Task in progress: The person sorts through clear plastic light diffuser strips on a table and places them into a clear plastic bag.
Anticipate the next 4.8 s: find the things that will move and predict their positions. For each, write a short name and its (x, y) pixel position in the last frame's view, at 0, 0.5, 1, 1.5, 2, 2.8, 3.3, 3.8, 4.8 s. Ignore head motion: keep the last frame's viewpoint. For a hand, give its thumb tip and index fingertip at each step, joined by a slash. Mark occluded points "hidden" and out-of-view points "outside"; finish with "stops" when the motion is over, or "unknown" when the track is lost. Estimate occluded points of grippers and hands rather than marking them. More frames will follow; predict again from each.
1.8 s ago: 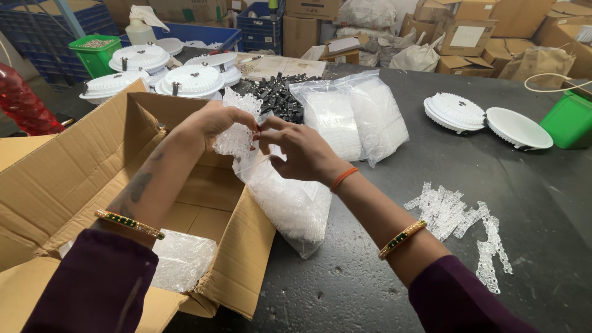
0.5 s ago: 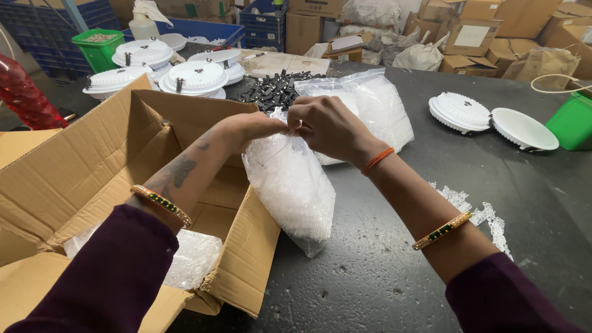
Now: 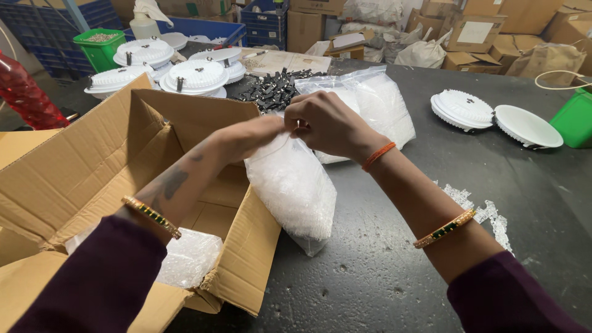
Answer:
clear zip bag of diffuser strips: (292, 190) (296, 183) (321, 174) (322, 175) (312, 173) (282, 178) (272, 178) (288, 183) (288, 183)
stack of clear diffuser strips: (498, 227) (498, 227) (498, 227) (498, 227) (498, 227) (498, 227) (498, 227) (498, 227) (529, 254)
left hand: (291, 119)/(292, 128) (262, 141)/(248, 147) (291, 108)/(289, 121) (284, 115)/(280, 124) (273, 122)/(267, 126) (244, 133)/(235, 143) (254, 154)/(241, 135) (302, 77)/(298, 54) (440, 271)/(445, 274)
right hand: (296, 130)/(297, 130) (330, 137)/(321, 142) (368, 151)/(363, 148) (362, 140)/(355, 139) (345, 135)/(339, 135) (361, 172)/(354, 162) (315, 191)/(300, 155) (481, 211)/(500, 203) (531, 304)/(531, 303)

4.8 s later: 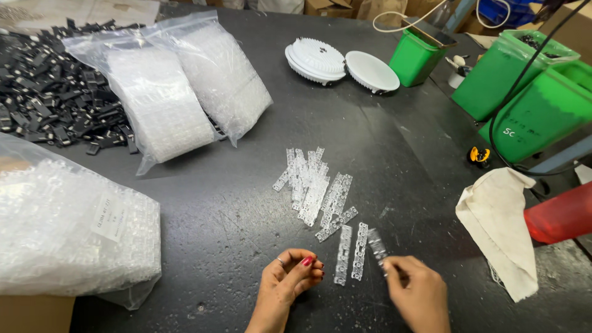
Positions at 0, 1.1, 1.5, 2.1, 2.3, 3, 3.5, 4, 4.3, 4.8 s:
stack of clear diffuser strips: (377, 248) (371, 274) (377, 266) (251, 289) (249, 287) (251, 293) (251, 289) (252, 270) (256, 262) (250, 268)
clear diffuser strip: (343, 254) (343, 254) (343, 254) (343, 254) (339, 273) (356, 267) (341, 238) hidden hidden hidden
clear diffuser strip: hidden hidden hidden hidden (330, 221) (330, 221) (330, 221) (330, 221) (338, 225) (371, 268)
clear diffuser strip: hidden hidden hidden hidden (343, 199) (343, 199) (343, 199) (343, 199) (346, 193) (353, 218)
left hand: (308, 261)/(315, 260) (318, 267)/(325, 268) (319, 268)/(325, 266) (271, 248)/(278, 246) (273, 248)/(279, 245) (274, 248)/(280, 246) (272, 245)/(276, 239) (263, 237)/(264, 233) stops
right hand: (390, 260)/(390, 257) (376, 281)/(392, 274) (390, 279)/(394, 266) (349, 248)/(325, 229) (356, 269)/(338, 250) (377, 273)/(348, 247) (347, 254)/(342, 243) (327, 219)/(333, 206) (340, 205)/(353, 193) (362, 267)/(381, 247)

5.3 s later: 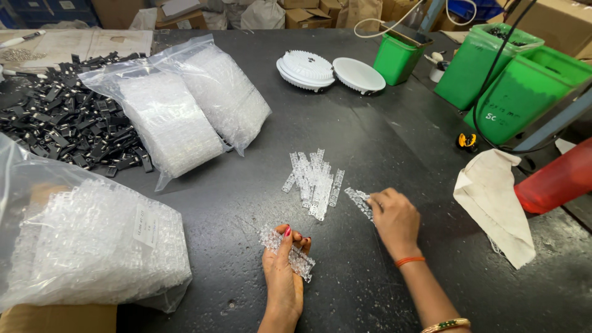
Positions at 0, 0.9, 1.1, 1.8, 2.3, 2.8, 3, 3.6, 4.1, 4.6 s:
stack of clear diffuser strips: (287, 252) (299, 249) (299, 246) (297, 247) (296, 247) stops
left hand: (288, 232)/(289, 228) (295, 229)/(293, 221) (295, 229)/(293, 220) (295, 228)/(294, 220) (293, 229)/(292, 219) (293, 228)/(291, 219) (295, 229)/(289, 220) (306, 231)/(294, 219) (299, 230)/(293, 226) (296, 227)/(292, 220)
right hand: (370, 200)/(373, 198) (323, 216)/(323, 208) (322, 198)/(328, 180) (379, 241)/(382, 230) (352, 211)/(338, 205) (350, 214)/(344, 205) (342, 214)/(338, 203) (327, 234)/(324, 223) (354, 236)/(360, 227) (369, 239)/(367, 229)

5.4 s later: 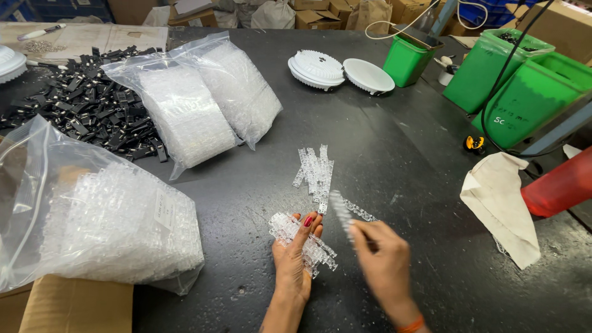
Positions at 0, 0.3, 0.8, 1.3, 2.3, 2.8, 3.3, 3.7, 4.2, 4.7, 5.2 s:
stack of clear diffuser strips: (302, 241) (303, 239) (294, 211) (282, 210) (276, 220) (273, 217) (265, 225) (269, 224) (283, 228) (273, 226) (285, 217)
left hand: (309, 222)/(301, 214) (306, 219)/(300, 215) (308, 216)/(297, 206) (304, 213)/(292, 206) (295, 214)/(276, 205) (290, 212)/(282, 208) (268, 209)/(262, 202) (281, 212)/(268, 202) (291, 216)/(280, 205) (286, 213)/(275, 204) (304, 216)/(293, 212)
right hand: (352, 231)/(351, 222) (345, 217)/(346, 209) (355, 160)/(358, 160) (361, 174)/(365, 172) (327, 206)/(323, 197) (352, 184)/(353, 181) (361, 207)/(368, 202) (371, 204)/(371, 194) (361, 201)/(352, 196) (312, 215)/(307, 211) (355, 206)/(359, 199)

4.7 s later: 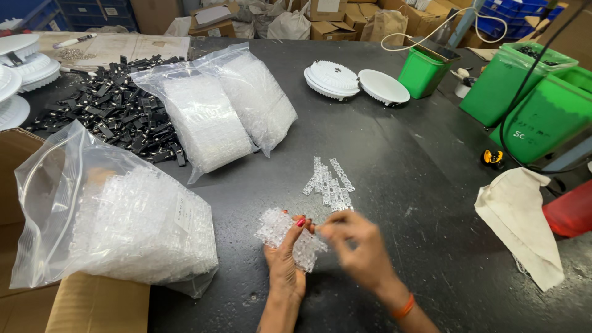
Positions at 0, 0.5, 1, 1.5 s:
stack of clear diffuser strips: (290, 238) (302, 229) (284, 234) (283, 238)
left hand: (303, 225)/(293, 215) (321, 229)/(309, 224) (296, 222)/(276, 227) (295, 222)/(285, 213)
right hand: (330, 229)/(324, 224) (371, 221)/(375, 214) (347, 210)/(354, 201) (375, 224)/(380, 220)

